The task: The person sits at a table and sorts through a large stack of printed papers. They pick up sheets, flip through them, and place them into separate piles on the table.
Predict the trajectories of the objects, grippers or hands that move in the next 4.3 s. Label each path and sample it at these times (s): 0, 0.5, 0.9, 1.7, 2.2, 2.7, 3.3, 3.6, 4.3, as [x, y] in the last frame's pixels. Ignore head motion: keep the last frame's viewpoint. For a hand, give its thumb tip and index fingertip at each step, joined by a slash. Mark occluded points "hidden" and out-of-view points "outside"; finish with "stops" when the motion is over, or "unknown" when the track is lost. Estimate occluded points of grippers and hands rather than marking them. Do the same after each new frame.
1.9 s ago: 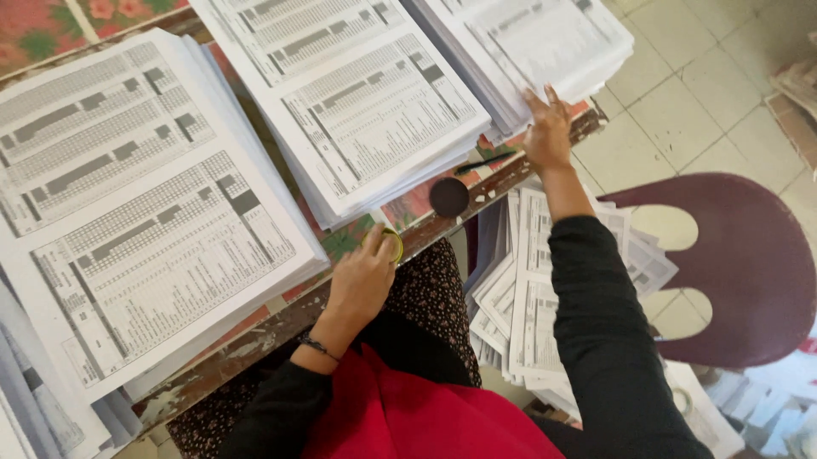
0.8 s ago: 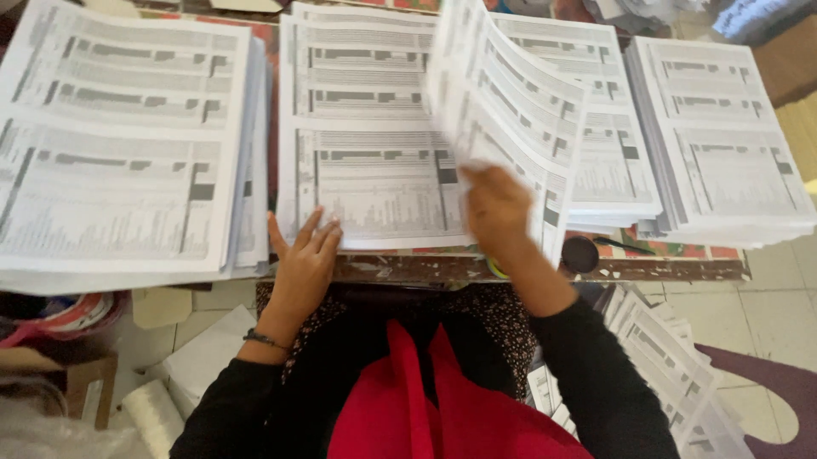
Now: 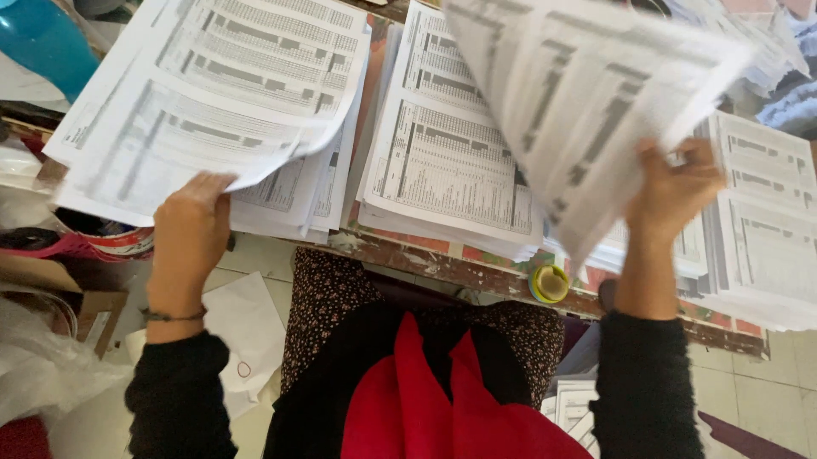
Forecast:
set of printed form sheets: [594, 108] [542, 138] [502, 197] [496, 202] [577, 119] [561, 91] [530, 79] [542, 129] outside
left hand: [228, 195]/[241, 182] [522, 307]/[525, 280] [354, 220]/[360, 242] [418, 239]/[413, 219] [497, 125]/[475, 57] [488, 103]/[483, 89] [458, 134]/[439, 111] [448, 162]/[428, 156] [624, 322]/[630, 320]
right hand: [647, 144]/[664, 159] [547, 191]/[548, 200] [441, 288]/[445, 291] [553, 269]/[559, 252] [664, 208]/[688, 197] [604, 183]/[607, 180] [576, 206]/[574, 199] [618, 286]/[613, 262] outside

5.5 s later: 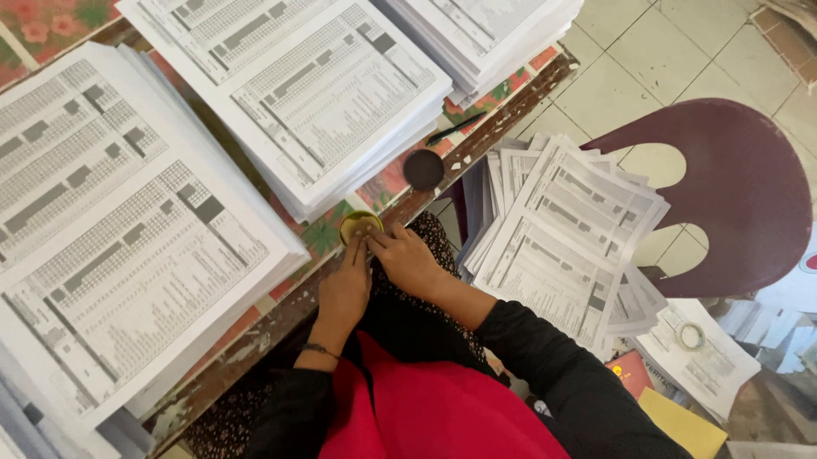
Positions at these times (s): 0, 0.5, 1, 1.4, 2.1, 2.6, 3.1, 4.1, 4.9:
set of printed form sheets: hidden outside outside outside [298, 50] [160, 122] [63, 301] [10, 268] [89, 367]
left hand: [366, 273]/[364, 243] [377, 251]/[365, 213] [343, 224]/[318, 172] [335, 211]/[326, 187] [311, 207]/[307, 199] [170, 394]/[140, 375] outside [275, 378]/[260, 353] outside
right hand: [380, 249]/[370, 240] [501, 85]/[480, 32] [481, 94]/[466, 61] [429, 63]/[419, 59] [341, 196]/[320, 180] [233, 162]/[203, 160] [143, 347]/[176, 347] [134, 287]/[130, 282] [188, 458]/[198, 424]

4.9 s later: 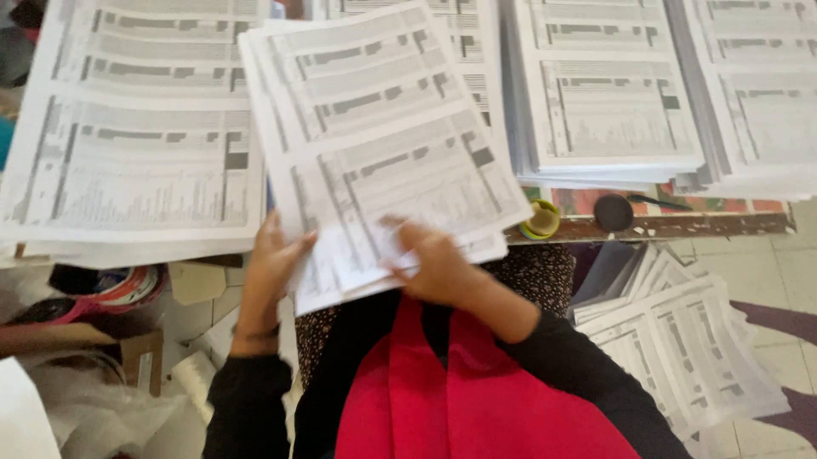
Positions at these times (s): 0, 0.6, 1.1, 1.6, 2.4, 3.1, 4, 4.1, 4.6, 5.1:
set of printed form sheets: [383, 153] [392, 175] [474, 40] [467, 32] [489, 98] [803, 373] [699, 347] stops
left hand: [327, 237]/[309, 208] [298, 224]/[286, 198] [343, 79]/[298, 6] [371, 100]/[353, 70] [393, 162]/[380, 125] [560, 234]/[568, 226] [522, 234]/[529, 225] [536, 251]/[545, 232] [519, 253]/[534, 227] [531, 259]/[548, 227]
right hand: [387, 259]/[408, 243] [466, 231]/[465, 220] [564, 109]/[574, 99] [530, 116]/[529, 120] [564, 228]/[559, 214] [715, 439]/[729, 439] [668, 376]/[701, 376] [618, 311]/[648, 295] [542, 241]/[542, 229] [723, 189]/[741, 162]

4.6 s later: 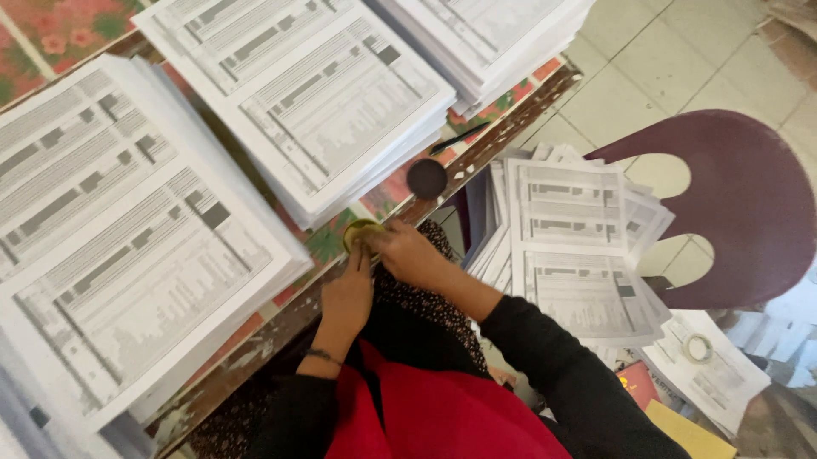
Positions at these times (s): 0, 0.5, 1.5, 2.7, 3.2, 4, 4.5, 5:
set of printed form sheets: hidden outside [221, 109] [59, 105] [42, 383] outside [65, 419] outside
left hand: [368, 281]/[364, 247] [379, 282]/[372, 242] [231, 345]/[148, 319] outside outside outside outside outside
right hand: [385, 247]/[377, 238] [491, 90]/[484, 60] [306, 135]/[280, 103] [107, 98]/[163, 130] [209, 414]/[212, 410] [265, 322]/[281, 284] [275, 333]/[262, 306] [130, 241]/[118, 217]

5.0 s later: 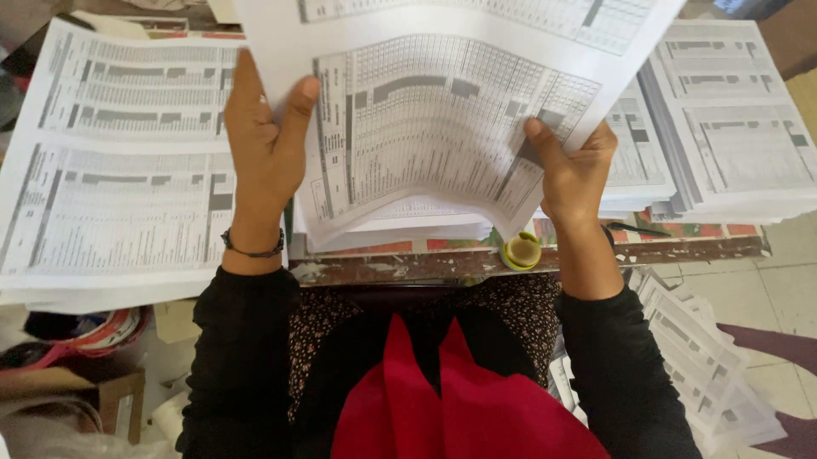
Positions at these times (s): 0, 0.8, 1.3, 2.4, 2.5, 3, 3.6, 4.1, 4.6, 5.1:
set of printed form sheets: [440, 64] [441, 65] [415, 156] [726, 406] [675, 402] [670, 391] [684, 380] stops
set of printed form sheets: hidden hidden hidden hidden hidden hidden hidden [755, 144] [749, 123] [593, 110]
left hand: [310, 83]/[293, 64] [354, 126]/[356, 134] [338, 209]/[337, 177] [485, 267]/[497, 254] [483, 267]/[493, 253] [470, 257]/[479, 244] [501, 285]/[514, 253] [515, 277]/[526, 248] [524, 222]/[539, 183] [480, 222]/[475, 162]
right hand: [529, 122]/[539, 105] [483, 163]/[485, 152] [510, 236]/[498, 215] [624, 443]/[628, 446] [603, 433]/[606, 437] [604, 434]/[596, 435] [521, 275]/[521, 252] [661, 209]/[704, 170] [695, 173]/[695, 153] [589, 176]/[593, 163]

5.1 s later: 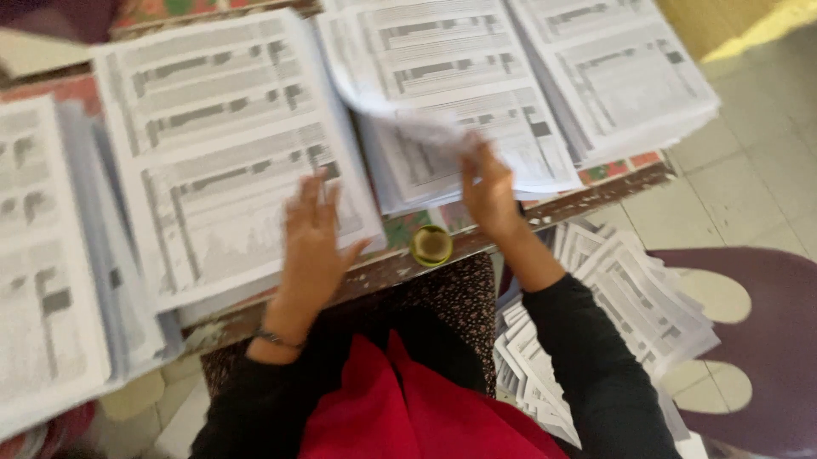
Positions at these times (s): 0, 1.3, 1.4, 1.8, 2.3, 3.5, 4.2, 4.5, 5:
set of printed form sheets: [447, 96] [340, 36] [316, 75] [235, 210] [270, 240] [181, 124] [239, 100] [283, 182] [499, 211]
left hand: [366, 243]/[336, 185] [110, 354]/[99, 308] [229, 316]/[216, 269] [267, 380]/[281, 378] [214, 311]/[218, 317] outside [148, 209]/[152, 200] [252, 229]/[267, 206] [473, 273]/[479, 255]
right hand: [465, 164]/[462, 152] outside/[434, 23] unknown

